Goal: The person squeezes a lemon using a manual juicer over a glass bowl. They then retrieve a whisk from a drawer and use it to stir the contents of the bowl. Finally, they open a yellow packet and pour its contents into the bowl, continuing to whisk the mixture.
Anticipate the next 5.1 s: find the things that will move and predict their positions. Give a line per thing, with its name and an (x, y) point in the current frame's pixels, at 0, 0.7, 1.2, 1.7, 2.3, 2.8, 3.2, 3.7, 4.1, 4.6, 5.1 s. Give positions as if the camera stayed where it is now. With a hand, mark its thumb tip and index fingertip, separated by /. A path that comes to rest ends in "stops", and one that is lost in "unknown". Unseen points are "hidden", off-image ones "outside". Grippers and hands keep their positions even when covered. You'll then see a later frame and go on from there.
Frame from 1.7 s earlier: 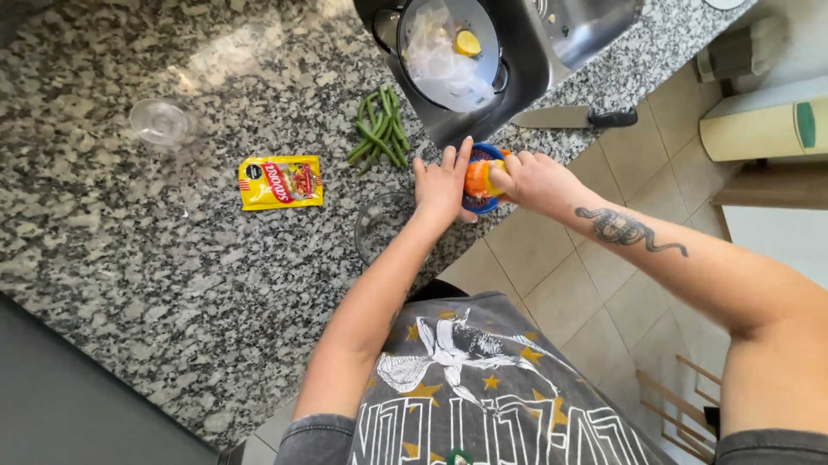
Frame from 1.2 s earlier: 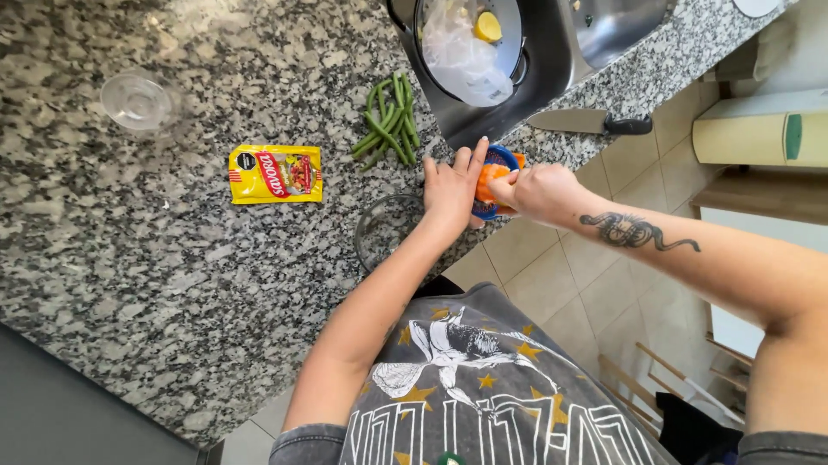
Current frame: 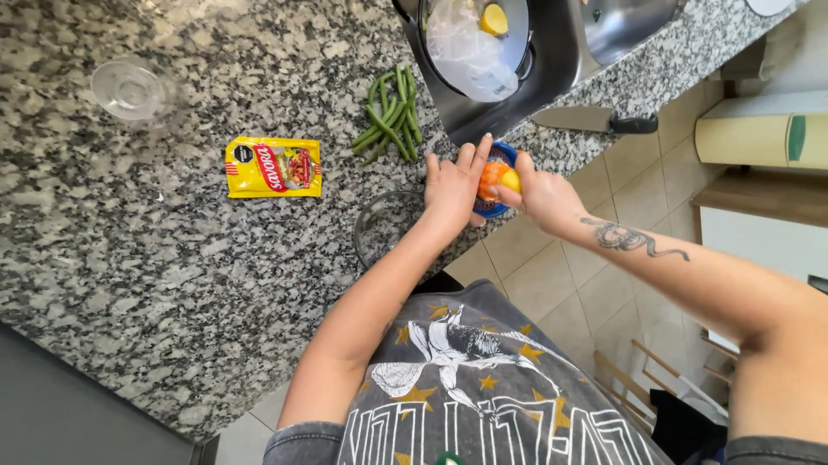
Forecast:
right hand: (493, 192)/(521, 175) (513, 200)/(508, 178) (504, 203)/(510, 179) (503, 165)/(520, 173) (504, 211)/(522, 176) (511, 159)/(514, 172) (501, 204)/(516, 177) (499, 176)/(520, 178) (509, 209)/(521, 168) (498, 199)/(511, 177) (490, 172)/(512, 174)

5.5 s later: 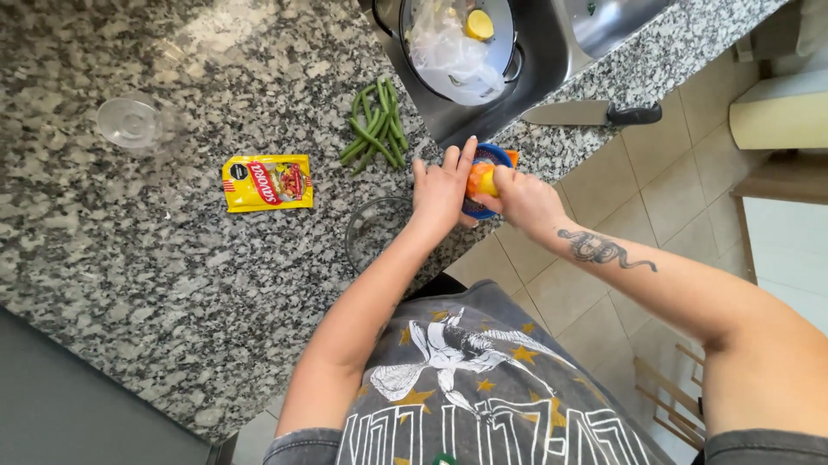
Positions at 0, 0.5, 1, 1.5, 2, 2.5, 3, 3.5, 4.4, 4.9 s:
right hand: (480, 197)/(508, 180) (488, 207)/(505, 175) (479, 164)/(500, 166) (485, 206)/(508, 178) (475, 196)/(505, 176) (479, 187)/(516, 167) (510, 192)/(492, 185) (479, 202)/(498, 174) (492, 209)/(504, 176) (477, 192)/(504, 173)

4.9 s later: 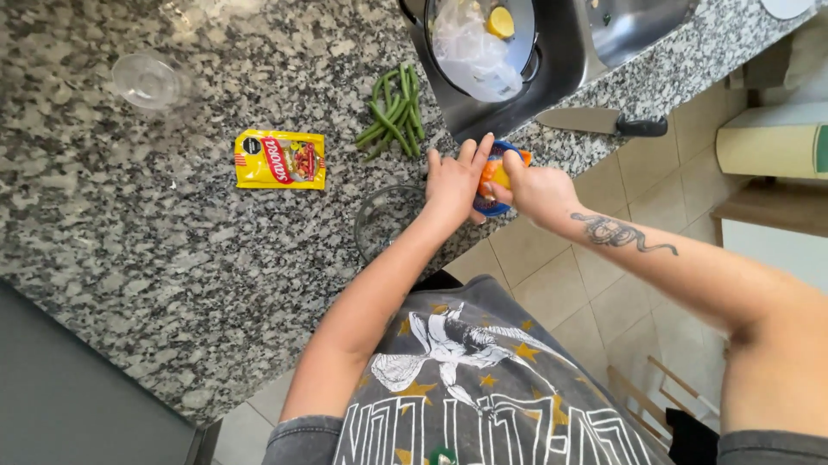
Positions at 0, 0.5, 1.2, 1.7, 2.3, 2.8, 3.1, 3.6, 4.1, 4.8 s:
right hand: (490, 192)/(518, 175) (506, 170)/(519, 175) (503, 211)/(520, 176) (492, 174)/(518, 176) (498, 204)/(511, 177) (504, 202)/(507, 179) (491, 189)/(515, 174) (497, 207)/(510, 176) (493, 205)/(515, 178) (512, 196)/(505, 177)

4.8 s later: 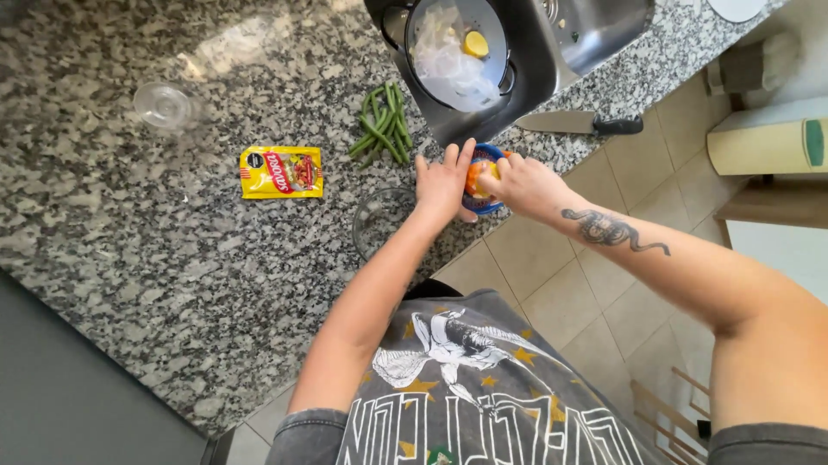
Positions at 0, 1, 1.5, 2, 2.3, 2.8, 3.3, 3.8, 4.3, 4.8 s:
squeezed lemon half: (489, 177) (492, 177) (499, 184) (494, 174) (493, 176) (512, 162) (546, 180) (508, 58) (487, 58) (487, 58)
left hand: (473, 222)/(472, 136) (471, 220)/(471, 136) (472, 222)/(471, 136) (471, 222)/(471, 137) (471, 220)/(471, 137) (473, 224)/(475, 137) (492, 226)/(485, 135) (338, 284)/(318, 267) (364, 282)/(373, 306) (535, 263)/(535, 260)
right hand: (501, 187)/(492, 169) (479, 198)/(503, 172) (489, 201)/(502, 169) (476, 168)/(500, 167) (480, 152)/(500, 167) (538, 142)/(531, 161) (597, 209)/(593, 171) (573, 126)/(580, 113) (467, 216)/(459, 213) (556, 274)/(548, 268)

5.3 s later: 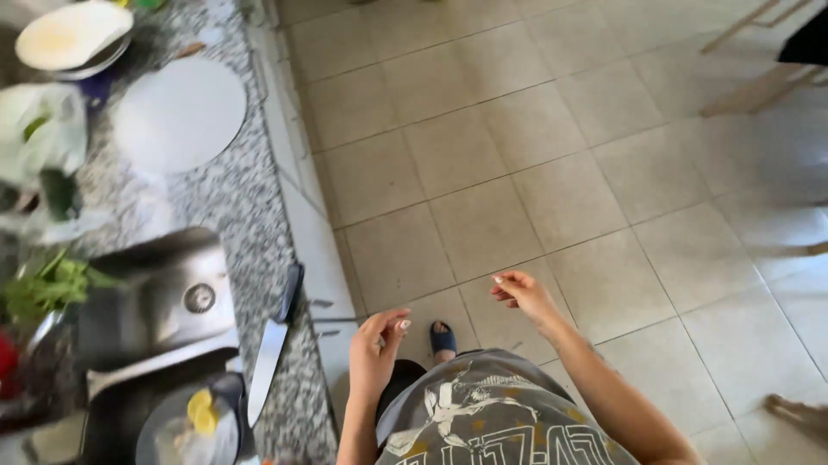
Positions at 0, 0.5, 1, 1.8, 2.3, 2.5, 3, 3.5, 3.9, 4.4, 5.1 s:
left hand: (402, 323)/(407, 316) (411, 128)/(412, 123) outside outside outside outside outside outside outside outside outside
right hand: (497, 279)/(492, 281) (460, 159)/(454, 164) outside outside outside outside outside outside outside outside outside

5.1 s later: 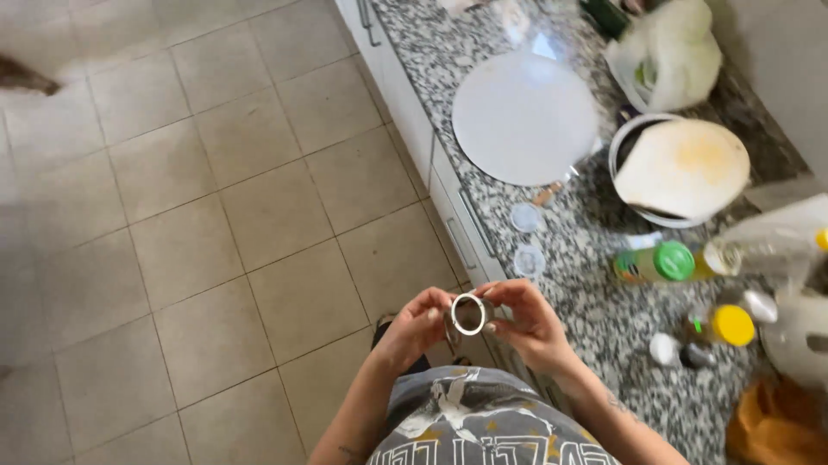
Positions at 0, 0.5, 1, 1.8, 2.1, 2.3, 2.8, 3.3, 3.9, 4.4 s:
small metal strainer: (467, 314) (256, 106) outside outside outside outside outside outside stops
left hand: (438, 311)/(450, 300) (246, 124)/(260, 131) outside outside outside outside outside outside outside outside
right hand: (479, 326)/(486, 297) (267, 97)/(265, 75) outside outside outside outside outside outside outside outside

